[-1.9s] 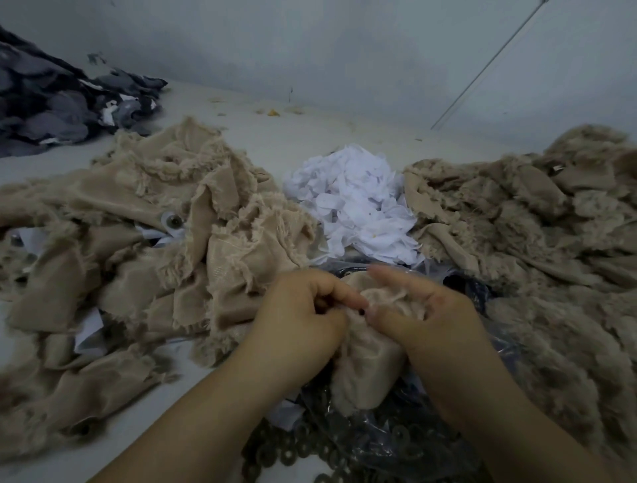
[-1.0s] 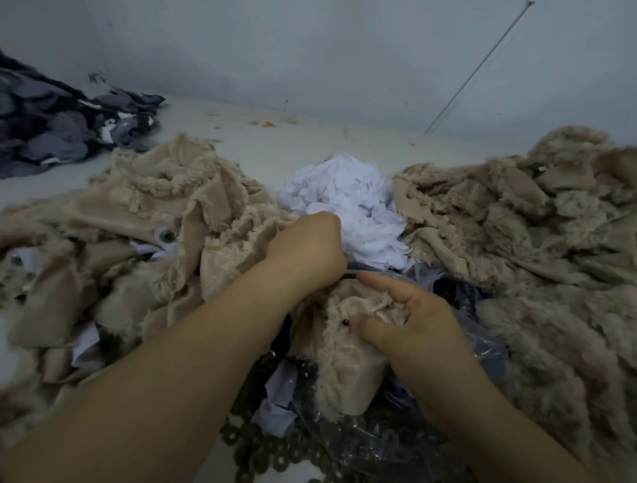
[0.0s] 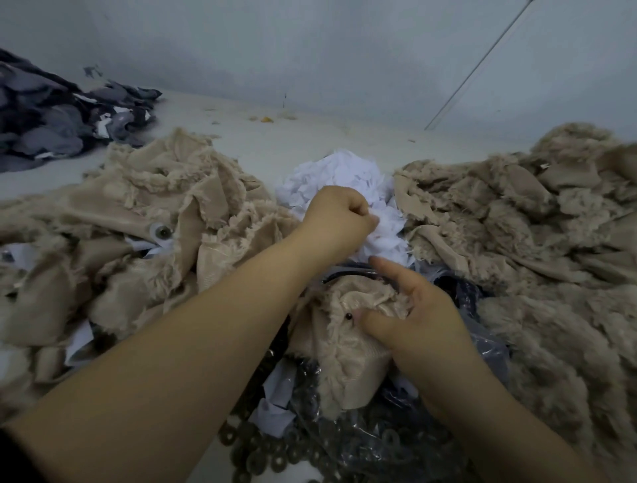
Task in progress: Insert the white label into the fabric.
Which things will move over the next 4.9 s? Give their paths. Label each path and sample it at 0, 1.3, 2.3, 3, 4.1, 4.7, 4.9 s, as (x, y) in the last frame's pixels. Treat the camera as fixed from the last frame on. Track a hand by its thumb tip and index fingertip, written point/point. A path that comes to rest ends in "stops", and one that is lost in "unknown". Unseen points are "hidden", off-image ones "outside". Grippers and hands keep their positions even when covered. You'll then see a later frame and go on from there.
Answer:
beige plush fabric piece: (348, 344) (345, 359) (353, 354) (336, 336) (333, 333) (339, 326) (337, 327)
white label strip: hidden hidden hidden hidden (332, 255) (357, 246) (355, 248)
left hand: (367, 218)/(356, 229) (328, 317)/(322, 332) (335, 326)/(337, 338) (345, 224)/(348, 228) (322, 211)/(324, 225) (353, 254)/(348, 252) (353, 258)/(344, 249)
right hand: (352, 304)/(369, 251) (330, 309)/(350, 249) (336, 309)/(361, 250) (345, 305)/(360, 261) (347, 293)/(364, 213) (348, 273)/(352, 258) (345, 274)/(353, 264)

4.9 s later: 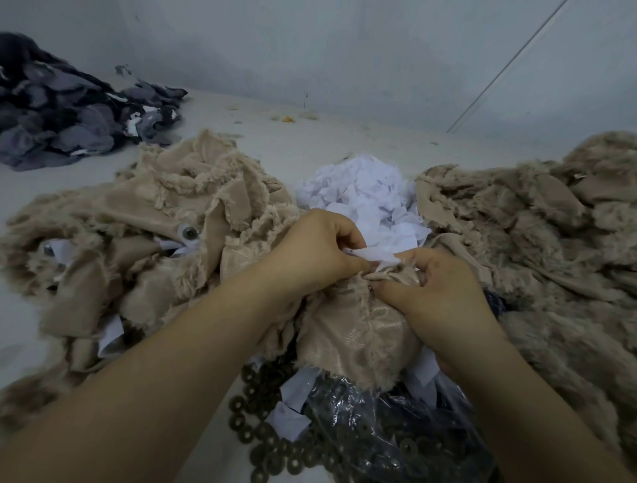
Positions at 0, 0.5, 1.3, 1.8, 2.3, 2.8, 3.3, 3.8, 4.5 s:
beige plush fabric piece: (356, 334) (359, 337) (352, 367) (351, 377) (355, 373) (355, 369) (358, 362) (382, 380) (381, 379)
white label strip: (376, 256) (388, 261) (350, 288) (342, 299) (342, 301) (354, 298) (351, 273) (397, 304) (392, 311)
left hand: (374, 265)/(366, 256) (381, 244)/(387, 246) (357, 266)/(349, 251) (333, 290)/(332, 265) (333, 308)/(329, 308) (351, 323)/(317, 325) (340, 272)/(339, 278) (358, 325)/(366, 314) (353, 325)/(354, 324)
right hand: (366, 281)/(375, 271) (371, 292)/(375, 290) (351, 327)/(365, 256) (342, 338)/(346, 268) (361, 327)/(362, 317) (366, 322)/(369, 313) (371, 325)/(386, 297) (359, 327)/(360, 306) (357, 326)/(361, 303)

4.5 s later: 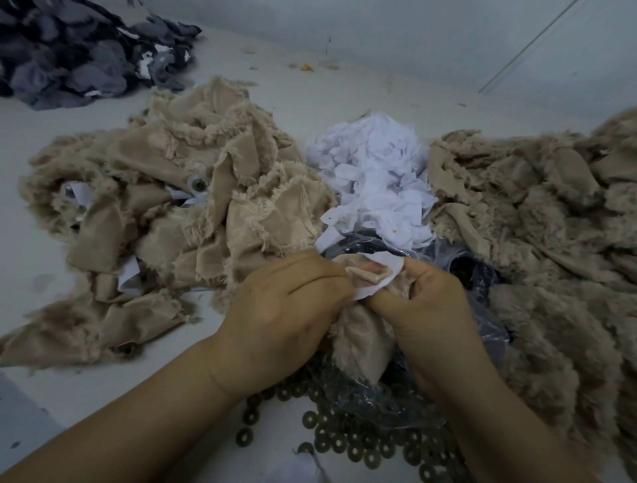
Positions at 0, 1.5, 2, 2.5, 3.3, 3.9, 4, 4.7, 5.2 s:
beige plush fabric piece: (364, 331) (356, 344) (355, 341) (360, 340) (363, 337) (364, 334) stops
white label strip: (382, 273) (355, 260) (366, 261) (379, 279) (366, 273) (368, 268) (369, 268) (367, 261) (376, 261)
left hand: (344, 282)/(345, 281) (365, 263)/(343, 284) (357, 282)/(377, 271) (375, 274)/(387, 278) (350, 284)/(360, 261) (347, 287)/(357, 265) (346, 286)/(357, 264) (358, 286)/(354, 264) (354, 285)/(354, 264)
right hand: (348, 284)/(355, 263) (351, 298)/(343, 279) (357, 303)/(358, 307) (351, 288)/(355, 280) (350, 283)/(359, 272) (352, 278)/(360, 271) (354, 277)/(362, 269) (363, 277)/(360, 280) (365, 270)/(371, 276)

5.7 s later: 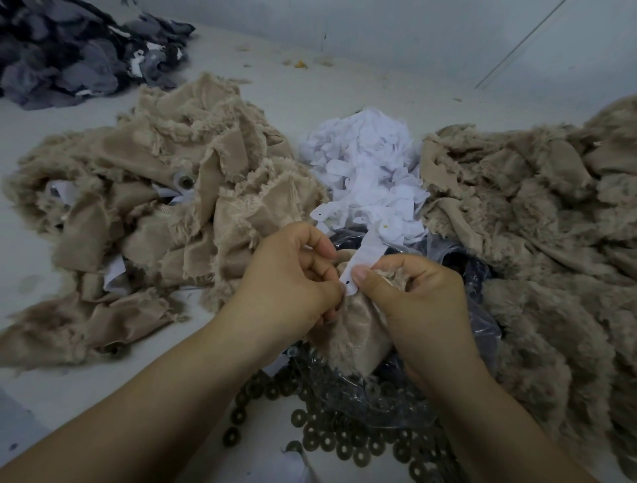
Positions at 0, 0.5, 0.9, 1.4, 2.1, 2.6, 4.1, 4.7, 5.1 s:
beige plush fabric piece: (356, 329) (361, 330) (361, 329) (359, 331) (350, 317) (341, 315) (352, 330) (356, 329) (358, 333)
left hand: (339, 285)/(333, 257) (350, 280)/(333, 259) (353, 280)/(338, 279) (340, 276)/(344, 287) (320, 331)/(307, 326) (281, 362)/(288, 360) (327, 262)/(333, 267) (354, 275)/(358, 259) (352, 276)/(347, 283)
right hand: (353, 269)/(358, 270) (353, 265)/(362, 272) (355, 265)/(361, 264) (358, 266)/(362, 281) (359, 269)/(360, 270) (355, 267)/(363, 275) (351, 269)/(368, 292) (357, 266)/(356, 274) (356, 266)/(345, 265)

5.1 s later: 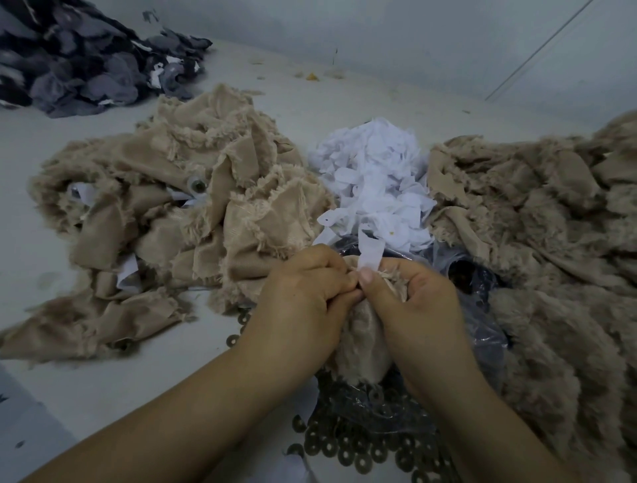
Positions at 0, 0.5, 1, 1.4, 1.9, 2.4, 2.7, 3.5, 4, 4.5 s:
beige plush fabric piece: (362, 337) (359, 338) (350, 333) (349, 332) (352, 305) (369, 278) (367, 280) (377, 258) (377, 298) (382, 297)
white label strip: (370, 251) (378, 248) (367, 255) (372, 253) (365, 254) (377, 312) (369, 317) (381, 282) (375, 282) (383, 289)
metal washer: hidden (358, 281) (343, 285) (348, 286) hidden hidden hidden hidden hidden hidden
left hand: (357, 280)/(353, 287) (362, 279)/(366, 269) (353, 257)/(354, 266) (363, 265)/(354, 274) (357, 266)/(355, 251) (331, 288)/(351, 292) (338, 287)/(351, 294) (386, 278)/(381, 277) (375, 278)/(369, 283) (384, 281)/(373, 288)
right hand: (361, 270)/(350, 269) (367, 265)/(352, 267) (366, 264)/(361, 293) (369, 259)/(363, 290) (380, 260)/(368, 253) (385, 244)/(330, 258) (381, 253)/(325, 266) (373, 260)/(332, 249) (372, 261)/(324, 261) (375, 249)/(337, 253)

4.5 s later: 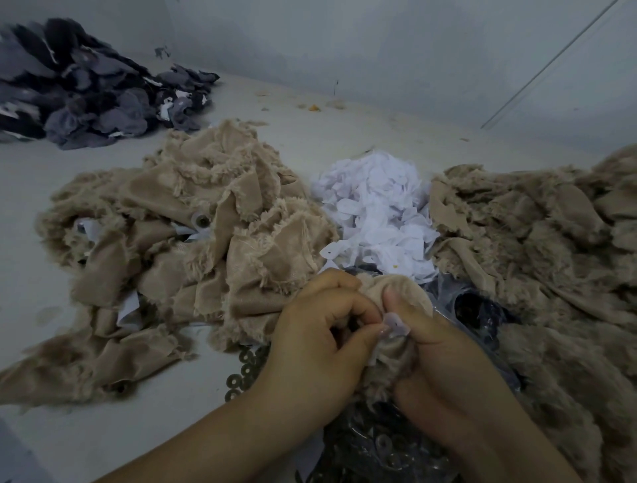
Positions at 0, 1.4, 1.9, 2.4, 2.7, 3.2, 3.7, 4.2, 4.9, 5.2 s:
beige plush fabric piece: (388, 339) (379, 326) (373, 334) (377, 331) (370, 335) (369, 336) (374, 338) (371, 344) (382, 341) (370, 350)
white label strip: (388, 331) (375, 350) (376, 347) (371, 357) (370, 360) (369, 358) (371, 352) (361, 351) (338, 377) (358, 325)
left hand: (389, 322)/(378, 330) (398, 304)/(379, 285) (369, 288)/(373, 296) (377, 293)/(367, 301) (362, 287)/(371, 300) (357, 286)/(371, 303) (362, 289)/(361, 315) (349, 291)/(348, 316) (384, 348)/(375, 343) (373, 280)/(368, 289)
right hand: (380, 289)/(340, 289) (385, 292)/(358, 289) (391, 294)/(356, 275) (396, 294)/(378, 288) (385, 293)/(351, 281) (382, 290)/(334, 282) (390, 297)/(341, 284) (381, 299)/(327, 307) (384, 292)/(337, 292) (373, 292)/(334, 289)

